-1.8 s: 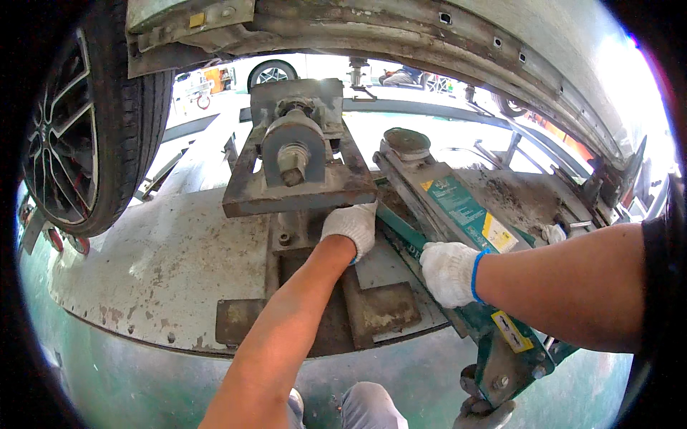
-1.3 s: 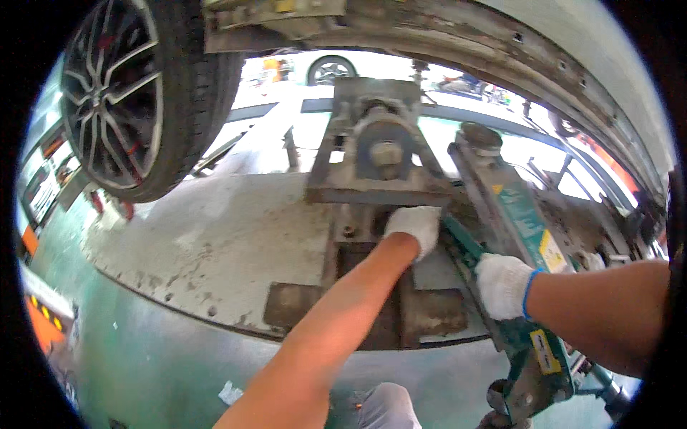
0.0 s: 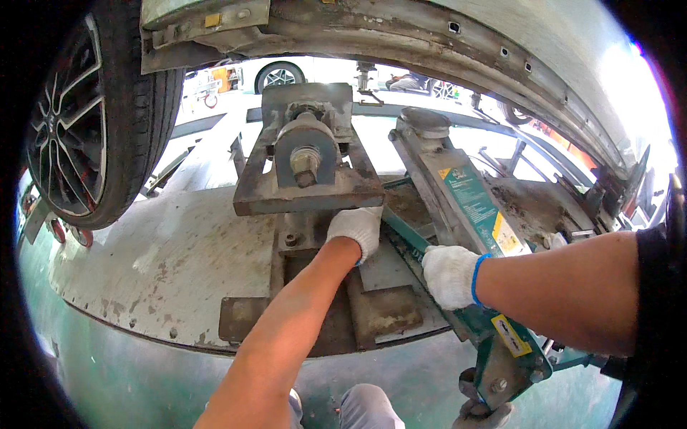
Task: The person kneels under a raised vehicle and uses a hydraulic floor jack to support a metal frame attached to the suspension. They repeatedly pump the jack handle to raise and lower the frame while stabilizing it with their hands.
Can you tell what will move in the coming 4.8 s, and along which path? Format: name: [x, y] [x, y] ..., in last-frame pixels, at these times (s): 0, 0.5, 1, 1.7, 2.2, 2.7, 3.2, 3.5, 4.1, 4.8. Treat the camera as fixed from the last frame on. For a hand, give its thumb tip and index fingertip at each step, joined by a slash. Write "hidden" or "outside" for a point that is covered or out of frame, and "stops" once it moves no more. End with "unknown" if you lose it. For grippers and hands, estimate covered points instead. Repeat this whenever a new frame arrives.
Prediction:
green hydraulic floor jack: [476, 236] [474, 236] [476, 240] [479, 244] [478, 243] [476, 245] [482, 250] [474, 251] [481, 255] [469, 241]
left hand: [363, 228]/[374, 206] [363, 229]/[374, 207] [360, 229]/[372, 206] [375, 220]/[386, 209] [379, 214]/[384, 210] [384, 209]/[388, 206] [390, 206]/[394, 204] [383, 205]/[388, 203] [381, 203]/[386, 201] [378, 199]/[381, 196]
right hand: [444, 298]/[448, 293] [470, 378]/[468, 381] [490, 400]/[475, 407] [509, 398]/[482, 409] [514, 404]/[489, 403] [501, 401]/[477, 404] [508, 397]/[498, 383] [493, 411]/[492, 397] [520, 394]/[550, 372] [518, 382]/[549, 358]

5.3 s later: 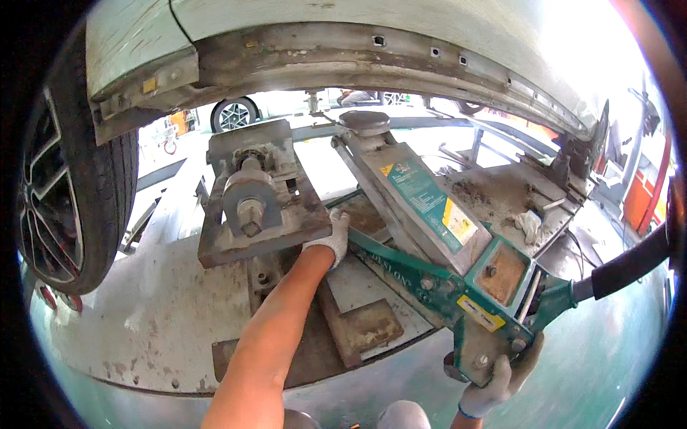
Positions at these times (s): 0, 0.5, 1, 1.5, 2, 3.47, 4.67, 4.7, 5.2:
green hydraulic floor jack: [436, 238] [436, 237] [435, 235] [434, 235] [434, 235] [436, 235] [452, 252] [451, 249] [430, 244]
left hand: [334, 230]/[338, 211] [331, 229]/[336, 213] [339, 230]/[339, 220] [338, 229]/[339, 222] [340, 230]/[340, 221] [338, 228]/[338, 221] [342, 228]/[343, 217] [354, 228]/[354, 218] [343, 227]/[345, 220]
right hand: [510, 363]/[536, 332] [513, 362]/[540, 336] [500, 371]/[529, 351] [497, 370]/[526, 352] [498, 370]/[527, 352] [503, 371]/[526, 351] [382, 118]/[427, 115] [391, 118]/[434, 118] [352, 99]/[387, 96]

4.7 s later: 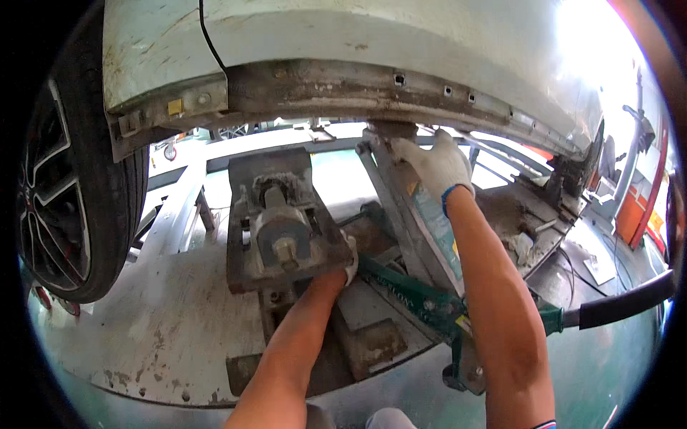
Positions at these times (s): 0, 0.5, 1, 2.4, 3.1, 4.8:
green hydraulic floor jack: [440, 266] [421, 262] [417, 263] [426, 257] [432, 260] [431, 260]
left hand: [343, 244]/[343, 235] [334, 244]/[335, 237] [328, 241]/[329, 237] [321, 247]/[325, 236] [329, 247]/[333, 236] [329, 250]/[335, 237]
right hand: [391, 147]/[429, 145] [355, 127]/[385, 122] [356, 125]/[386, 123] [615, 280]/[617, 262] [618, 269]/[616, 265] [635, 270]/[630, 250]

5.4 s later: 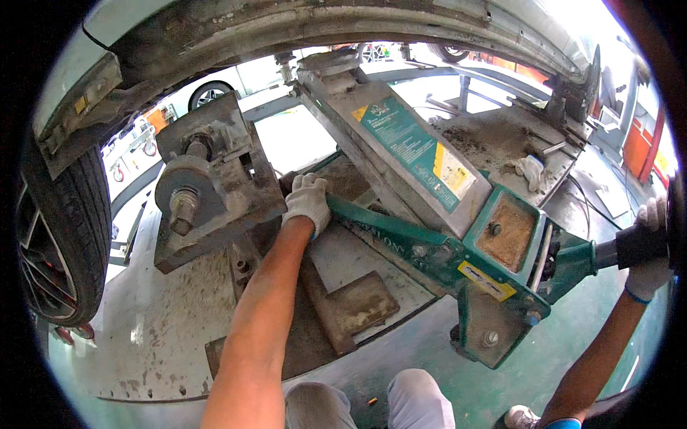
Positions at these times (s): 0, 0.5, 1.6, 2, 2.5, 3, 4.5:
green hydraulic floor jack: [429, 198] [438, 216] [404, 202] [397, 199] [400, 197] [396, 192] [426, 200]
left hand: [314, 203]/[321, 183] [306, 199]/[319, 180] [299, 203]/[309, 185] [301, 198]/[311, 183] [303, 199]/[312, 183] [304, 196]/[312, 182] [304, 180]/[309, 178]

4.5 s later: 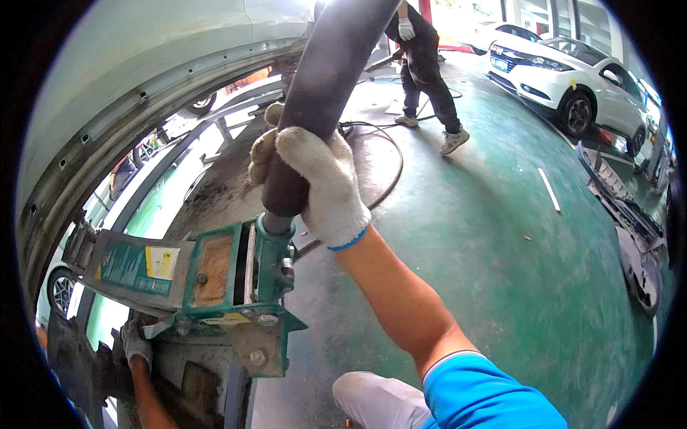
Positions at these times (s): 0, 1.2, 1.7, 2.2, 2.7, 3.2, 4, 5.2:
green hydraulic floor jack: [172, 292] [230, 285] [198, 271] [214, 261] [198, 266] [215, 254] [202, 269] [199, 268]
long wooden block: hidden [180, 117] [219, 180] [118, 174] [81, 208] [83, 201] [77, 219] [81, 212]
left hand: [135, 326]/[138, 321] [143, 331]/[142, 321] [155, 337]/[146, 314] [157, 333]/[150, 317] [138, 337]/[128, 326] [161, 325]/[154, 312] [153, 334]/[146, 316] [155, 334]/[148, 315]
right hand: [283, 136]/[271, 117] [254, 260]/[253, 154] [238, 147]/[191, 128] [147, 162]/[122, 141] [91, 207]/[81, 190] [90, 195]/[87, 186] [82, 211]/[78, 203] outside/[201, 419]

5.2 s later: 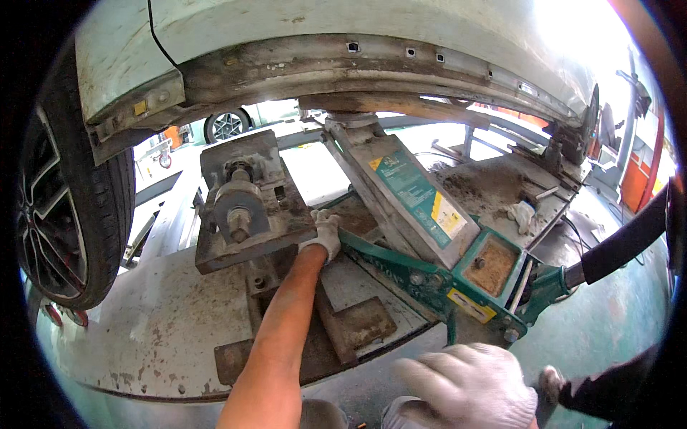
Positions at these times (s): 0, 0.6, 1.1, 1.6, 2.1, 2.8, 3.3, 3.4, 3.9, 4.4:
left hand: [331, 237]/[340, 219] [329, 233]/[324, 209] [328, 232]/[324, 211] [328, 232]/[322, 211] [319, 240]/[314, 220] [273, 394]/[249, 366] [275, 393]/[248, 364] [276, 393]/[249, 364] [274, 393]/[247, 364] [271, 395]/[245, 363]
right hand: [425, 405]/[421, 366] [517, 386]/[522, 372] [540, 375]/[543, 364] [515, 399]/[517, 390] [348, 371]/[350, 340] stops

